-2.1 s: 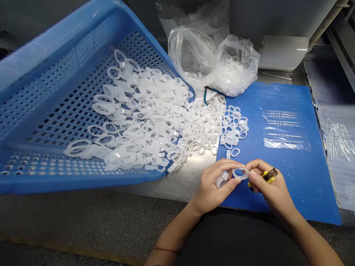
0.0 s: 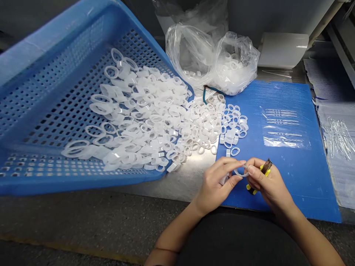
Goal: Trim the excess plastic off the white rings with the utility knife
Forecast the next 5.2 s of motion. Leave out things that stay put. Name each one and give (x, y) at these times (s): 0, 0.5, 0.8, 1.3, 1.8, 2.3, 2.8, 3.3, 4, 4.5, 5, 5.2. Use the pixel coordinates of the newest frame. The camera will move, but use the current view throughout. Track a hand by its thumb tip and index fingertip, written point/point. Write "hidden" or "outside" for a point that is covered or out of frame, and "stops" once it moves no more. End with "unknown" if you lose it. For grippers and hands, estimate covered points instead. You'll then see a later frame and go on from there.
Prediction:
yellow utility knife: (260, 177) (252, 175) (248, 179) (245, 179) (245, 177) (255, 180) (256, 189) (266, 193) (272, 192) (278, 199) (266, 182) (265, 184)
white plastic ring: (241, 170) (228, 163) (230, 167) (230, 169) (230, 169) (233, 165) (233, 163) (232, 165) (236, 168) (251, 186) (251, 176) (250, 177)
handful of white plastic rings: (224, 179) (218, 169) (218, 172) (217, 174) (217, 174) (222, 174) (222, 173) (220, 172) (225, 172) (233, 185) (231, 180) (230, 181)
left hand: (242, 176)/(248, 164) (229, 166)/(236, 156) (231, 172)/(236, 159) (233, 175)/(237, 162) (233, 175)/(236, 162) (234, 166)/(239, 155) (233, 166)/(236, 155) (234, 168)/(237, 161) (234, 165)/(236, 159) (248, 184)/(245, 189) (254, 187)/(255, 168) (254, 187)/(258, 170)
right hand: (245, 165)/(247, 176) (249, 174)/(243, 182) (239, 181)/(236, 189) (239, 179)/(236, 185) (239, 176)/(236, 179) (244, 172)/(239, 167) (240, 186)/(230, 182) (247, 182)/(245, 188) (253, 179)/(259, 191) (255, 195)/(252, 188) (257, 168)/(258, 178) (256, 170)/(259, 182)

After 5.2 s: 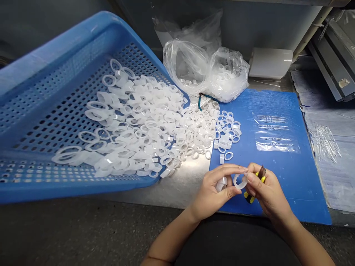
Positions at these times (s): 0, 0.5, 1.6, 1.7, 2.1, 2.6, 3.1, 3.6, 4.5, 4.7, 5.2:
yellow utility knife: (255, 186) (258, 183) (255, 179) (255, 179) (258, 182) (259, 182) (263, 179) (262, 181) (267, 175) stops
white plastic ring: (240, 180) (238, 174) (222, 142) hidden hidden hidden hidden hidden hidden hidden hidden
handful of white plastic rings: (221, 184) (220, 180) (216, 148) (225, 118) hidden hidden hidden hidden hidden hidden hidden
white plastic ring: (222, 158) (222, 158) (222, 158) (222, 158) (222, 158) (220, 156) (238, 165) (239, 169) (240, 173) stops
left hand: (244, 189)/(248, 173) (239, 182)/(243, 168) (227, 127)/(226, 135) (232, 101)/(231, 110) (247, 62)/(243, 55) (224, 167)/(227, 160) (241, 168)/(242, 159) (243, 174)/(242, 165) (240, 170)/(244, 166) (239, 171)/(246, 167) (239, 173)/(244, 168)
right hand: (246, 173)/(250, 185) (248, 169)/(245, 180) (245, 167)/(246, 174) (246, 170)/(249, 178) (248, 169)/(247, 176) (250, 173)/(252, 182) (248, 171)/(245, 163) (245, 172)/(242, 169) (251, 166)/(247, 168) stops

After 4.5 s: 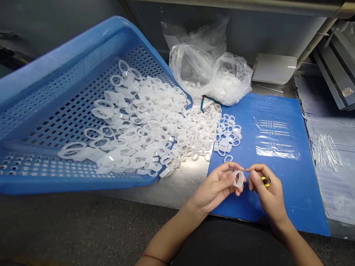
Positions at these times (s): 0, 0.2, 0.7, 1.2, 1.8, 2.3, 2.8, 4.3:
yellow utility knife: (266, 182) (266, 182) (265, 182) (266, 189) (256, 186) (259, 187) (260, 184) (258, 196)
left hand: (239, 175)/(243, 171) (237, 176)/(244, 172) (237, 178)/(243, 173) (240, 183)/(240, 174) (241, 181)/(243, 174) (237, 174)/(240, 171) (239, 175)/(241, 172) (234, 171)/(240, 179)
right hand: (250, 171)/(246, 173) (250, 172)/(246, 174) (249, 172)/(244, 174) (253, 179)/(252, 189) (244, 176)/(240, 184) (245, 177)/(241, 185) (245, 175)/(243, 180) (241, 186)/(236, 183)

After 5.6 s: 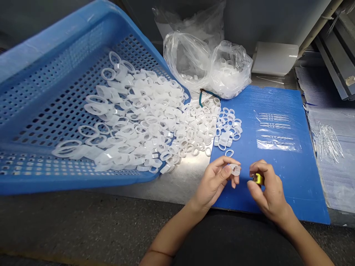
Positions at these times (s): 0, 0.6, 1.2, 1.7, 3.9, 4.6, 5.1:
yellow utility knife: (258, 179) (244, 177) (244, 176) (268, 210) hidden hidden (258, 195)
white plastic ring: (235, 170) (235, 174) (236, 175) (239, 180) (235, 175) (239, 177) (241, 180)
left hand: (235, 166)/(239, 167) (239, 179)/(241, 169) (241, 180)/(242, 170) (243, 185)/(245, 173) (233, 165)/(242, 171) (248, 180)/(241, 169) (240, 176)/(244, 171)
right hand: (247, 178)/(245, 176) (242, 178)/(241, 189) (242, 178)/(242, 191) (238, 177)/(246, 197) unknown

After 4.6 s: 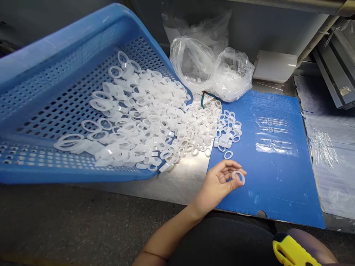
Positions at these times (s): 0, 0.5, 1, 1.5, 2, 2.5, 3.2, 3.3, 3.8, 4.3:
yellow utility knife: hidden (257, 195) (260, 182) (243, 178) (242, 177) (262, 178) (245, 178) (246, 178) (247, 182) (249, 171)
white plastic ring: (239, 177) (240, 180) (230, 167) (233, 170) (233, 171) (233, 170) (226, 165) (228, 169) (228, 172) (213, 157)
left hand: (247, 180)/(240, 170) (240, 175)/(243, 172) (231, 169)/(235, 161) (234, 173)/(238, 163) (234, 175)/(238, 165) (233, 173)/(237, 162) (227, 167)/(230, 161) (228, 170)/(233, 164) (225, 171)/(234, 167) (214, 154)/(216, 153)

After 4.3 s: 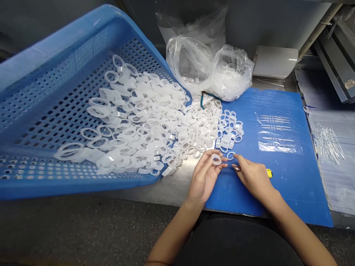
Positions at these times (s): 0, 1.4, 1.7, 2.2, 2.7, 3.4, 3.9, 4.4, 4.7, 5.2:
yellow utility knife: (252, 171) (255, 187) (255, 187) (248, 159) (241, 161) (253, 177) (257, 178) (257, 178) (257, 179) (259, 179)
white plastic ring: (216, 159) (219, 182) (219, 184) (212, 180) (207, 181) (214, 183) (215, 187) stops
white plastic ring: (231, 156) (236, 177) (236, 179) (218, 167) (208, 171) (220, 166) (223, 168) (224, 167) (224, 169) (226, 172)
white plastic ring: (224, 149) (224, 149) (224, 149) (224, 149) (226, 152) (235, 164) (242, 164) (242, 163) (242, 164) (245, 165)
left hand: (216, 156)/(218, 155) (245, 189)/(240, 172) (243, 189)/(240, 173) (218, 162)/(225, 162) (215, 157)/(213, 166) (222, 156)/(229, 150) (222, 156)/(234, 160) (223, 158)/(236, 161) (222, 159)/(237, 164) (226, 162)/(234, 171)
right hand: (236, 163)/(233, 159) (240, 174)/(234, 186) (238, 179)/(237, 186) (237, 157)/(235, 159) (230, 157)/(228, 158) (239, 164)/(239, 171) (246, 164)/(246, 170) (247, 164)/(247, 171) (248, 166)/(248, 171) (252, 167)/(251, 172)

